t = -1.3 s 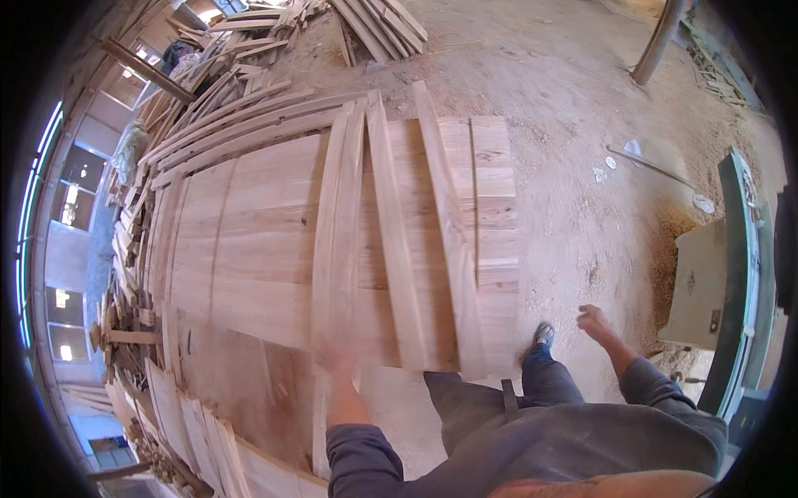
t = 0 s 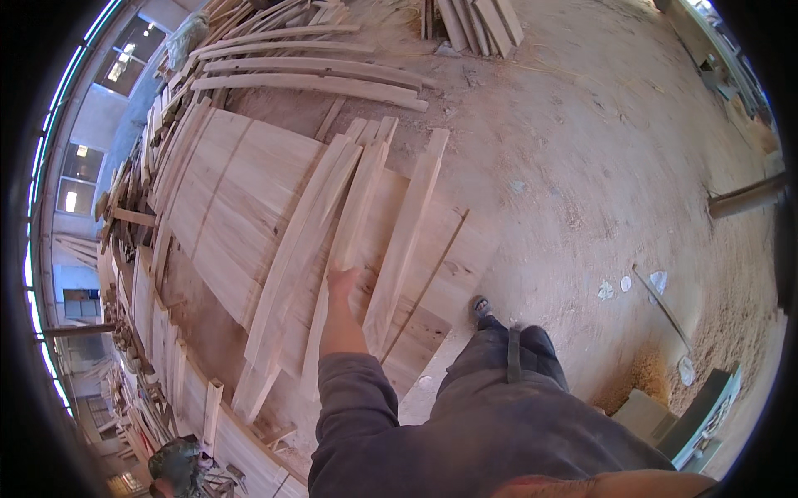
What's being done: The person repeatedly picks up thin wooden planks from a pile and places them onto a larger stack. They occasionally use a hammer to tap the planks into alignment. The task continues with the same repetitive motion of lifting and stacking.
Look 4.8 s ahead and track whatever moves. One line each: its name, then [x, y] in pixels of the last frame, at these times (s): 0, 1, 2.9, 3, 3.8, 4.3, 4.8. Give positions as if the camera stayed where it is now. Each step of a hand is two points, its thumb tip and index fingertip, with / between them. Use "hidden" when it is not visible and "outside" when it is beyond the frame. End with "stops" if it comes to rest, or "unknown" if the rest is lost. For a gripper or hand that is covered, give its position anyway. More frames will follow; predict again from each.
long curved wooden plank: [345, 249] [373, 247] [208, 418] [212, 426] [333, 431] [344, 420] [343, 421]
left hand: [356, 270]/[339, 261] [384, 242]/[366, 250] [354, 466]/[312, 465] [346, 475]/[310, 476] [323, 471]/[308, 459] [325, 453]/[316, 441] [320, 447]/[312, 434]
right hand: [579, 411]/[582, 403] [398, 130]/[398, 132] [291, 456]/[280, 441] [284, 457]/[275, 444] [353, 342]/[352, 314] [384, 320]/[392, 312] [363, 323]/[384, 310]

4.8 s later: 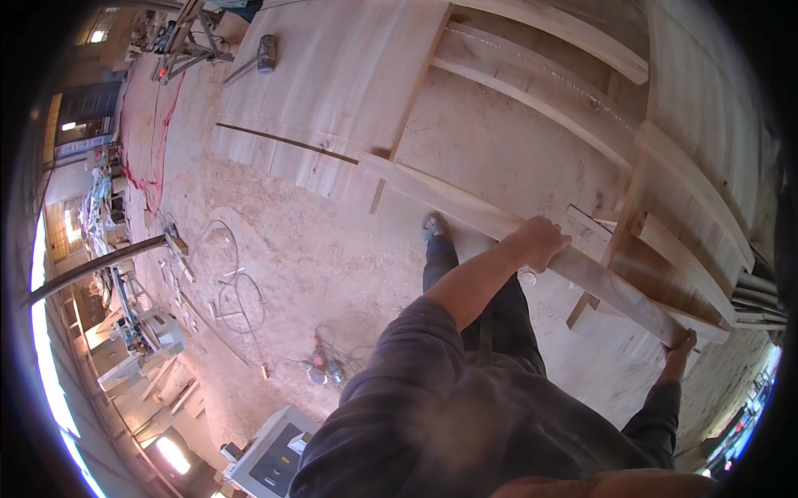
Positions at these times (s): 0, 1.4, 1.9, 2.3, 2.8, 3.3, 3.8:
long curved wooden plank: [536, 247] [413, 181] [330, 143] [312, 131] [307, 123] [270, 123] [250, 121]
left hand: [540, 262]/[559, 245] [390, 179]/[401, 161] [343, 132]/[332, 117] [329, 121]/[317, 111] [323, 148]/[311, 132] [241, 118]/[229, 114] [223, 118]/[218, 117]
right hand: [693, 329]/[685, 326] [596, 244]/[587, 257] [478, 179]/[477, 198] [444, 160]/[446, 181] [447, 152]/[457, 163] [346, 138]/[357, 115] [268, 135]/[269, 119]

